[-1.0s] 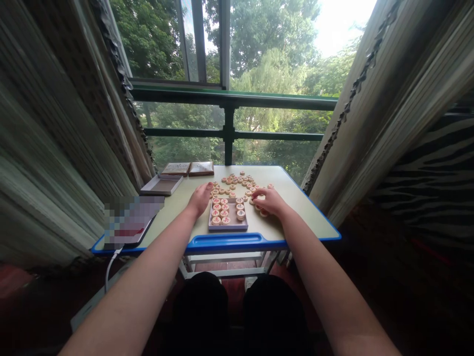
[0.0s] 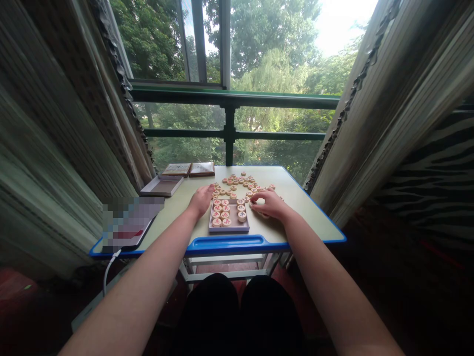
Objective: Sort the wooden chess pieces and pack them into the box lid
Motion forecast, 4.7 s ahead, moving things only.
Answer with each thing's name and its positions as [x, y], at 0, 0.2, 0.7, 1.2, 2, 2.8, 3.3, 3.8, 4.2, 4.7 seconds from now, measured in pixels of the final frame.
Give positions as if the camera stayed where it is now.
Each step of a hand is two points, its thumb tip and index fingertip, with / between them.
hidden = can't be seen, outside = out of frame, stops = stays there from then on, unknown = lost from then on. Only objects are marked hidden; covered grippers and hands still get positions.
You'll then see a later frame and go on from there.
round wooden chess piece with black character: hidden hidden hidden hidden hidden [238, 202] [241, 200] [241, 212] [242, 222] [241, 225]
left hand: [212, 183]/[215, 190] [212, 184]/[216, 192] [207, 184]/[214, 188] [210, 198]/[215, 192] [212, 192]/[213, 187] [237, 204]/[236, 188] [238, 203]/[238, 190] [225, 188]/[226, 192] [204, 178]/[210, 189] [206, 179]/[210, 191]
right hand: [252, 205]/[250, 203] [253, 203]/[251, 200] [251, 204]/[251, 203] [251, 198]/[249, 199] [252, 196]/[250, 196] [240, 202]/[238, 195] [243, 200]/[242, 195] [246, 213]/[241, 213] [245, 224]/[242, 225] [245, 227]/[238, 222]

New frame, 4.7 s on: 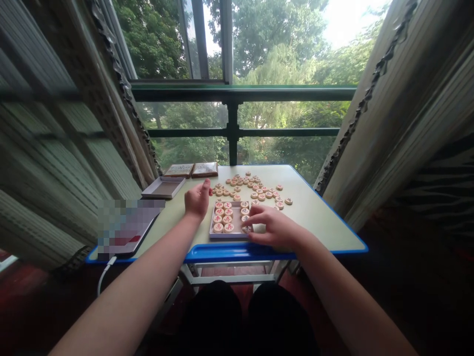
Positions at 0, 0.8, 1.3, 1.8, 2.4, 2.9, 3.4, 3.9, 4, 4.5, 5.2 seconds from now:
left hand: [207, 180]/[212, 192] [220, 187]/[219, 198] [221, 188]/[224, 193] [222, 187]/[225, 197] [218, 184]/[224, 194] [219, 185]/[224, 196] [220, 185]/[226, 195] [209, 180]/[217, 187] [211, 181]/[217, 186] [213, 184]/[218, 190] [215, 189]/[220, 185]
right hand: [249, 233]/[242, 228] [265, 198]/[260, 197] [255, 204]/[256, 205] [256, 203]/[256, 203] [259, 206]/[257, 205] [264, 197]/[264, 199] [288, 191]/[281, 184] [282, 200]/[275, 195] [279, 200]/[272, 195] [269, 192]/[260, 191] [226, 187]/[227, 187]

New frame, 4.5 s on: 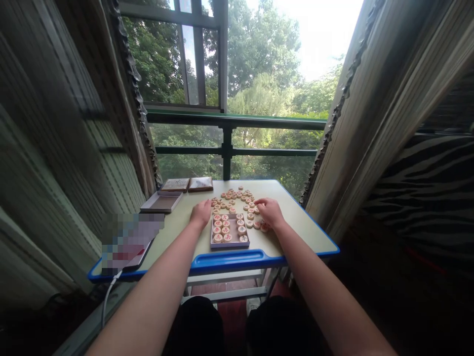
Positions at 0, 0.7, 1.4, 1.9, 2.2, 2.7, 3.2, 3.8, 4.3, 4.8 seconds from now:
round wooden chess piece with black horse character: hidden hidden hidden hidden [218, 205] [219, 203] [216, 199] [235, 203] [247, 235] [245, 237]
left hand: [211, 200]/[214, 206] [212, 205]/[216, 201] [208, 208]/[214, 201] [208, 208]/[214, 202] [209, 208]/[215, 202] [214, 206]/[218, 204] [212, 206]/[218, 199] [211, 205]/[217, 200] [207, 210]/[210, 206] [201, 217]/[203, 215]
right hand: [260, 206]/[253, 205] [222, 203]/[222, 202] [219, 204]/[219, 201] [222, 205]/[220, 201] [222, 206]/[218, 204] [222, 204]/[216, 200] [221, 199]/[218, 200] [237, 206]/[234, 202] [249, 240]/[246, 233] [249, 242]/[245, 236]

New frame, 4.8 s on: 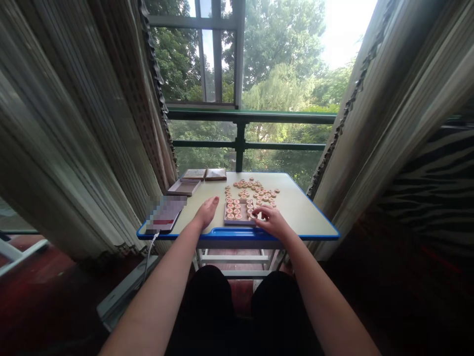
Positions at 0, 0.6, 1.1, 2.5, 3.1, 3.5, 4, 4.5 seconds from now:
right hand: [256, 219]/[253, 215] [254, 219]/[250, 218] [255, 220]/[251, 218] [274, 215]/[269, 206] [264, 214]/[257, 210] [269, 214]/[260, 209] [273, 215]/[264, 209] [274, 214]/[264, 211]

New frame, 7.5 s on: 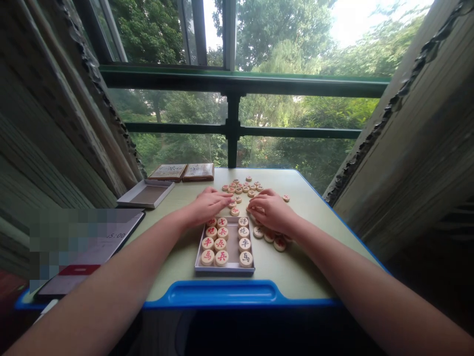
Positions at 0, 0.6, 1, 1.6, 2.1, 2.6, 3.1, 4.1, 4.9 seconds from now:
round wooden chess piece with dark marking: hidden [237, 205] [241, 198] [242, 197] [241, 202] [237, 208] [234, 214] [234, 223] [233, 227]
left hand: [231, 198]/[235, 204] [237, 204]/[239, 204] [240, 201]/[241, 196] [240, 205]/[241, 192] [237, 206]/[239, 198] [235, 214]/[239, 205] [233, 221]/[236, 214] [232, 226]/[236, 218] [213, 190]/[222, 183]
right hand: [250, 209]/[248, 211] [237, 211]/[238, 201] [243, 205]/[245, 195] [246, 203]/[243, 195] [242, 205]/[241, 201] [241, 209]/[240, 208] [254, 194]/[254, 198] [257, 192]/[256, 197] [264, 189]/[262, 190]

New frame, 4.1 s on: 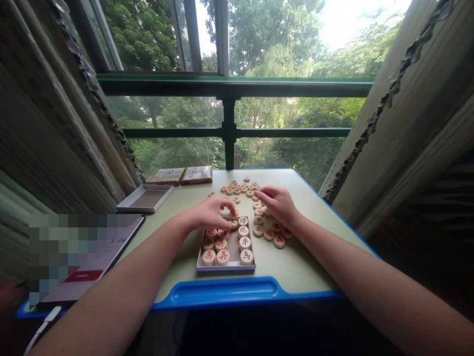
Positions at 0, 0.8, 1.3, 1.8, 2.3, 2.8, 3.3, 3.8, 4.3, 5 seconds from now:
left hand: [231, 227]/[235, 219] [211, 192]/[220, 186] [209, 199]/[217, 194] [214, 200]/[218, 196] [206, 203]/[219, 193] [209, 199]/[212, 194] [216, 201]/[223, 192] [219, 195]/[222, 192] [219, 195]/[222, 193] [207, 202]/[211, 199]
right hand: [254, 193]/[253, 197] [262, 190]/[259, 190] [262, 203]/[260, 204] [255, 208]/[252, 206] [250, 216]/[242, 209] [251, 208]/[246, 207] [250, 208]/[247, 210] [244, 201]/[238, 199] [234, 197]/[232, 198] [247, 198]/[239, 198]

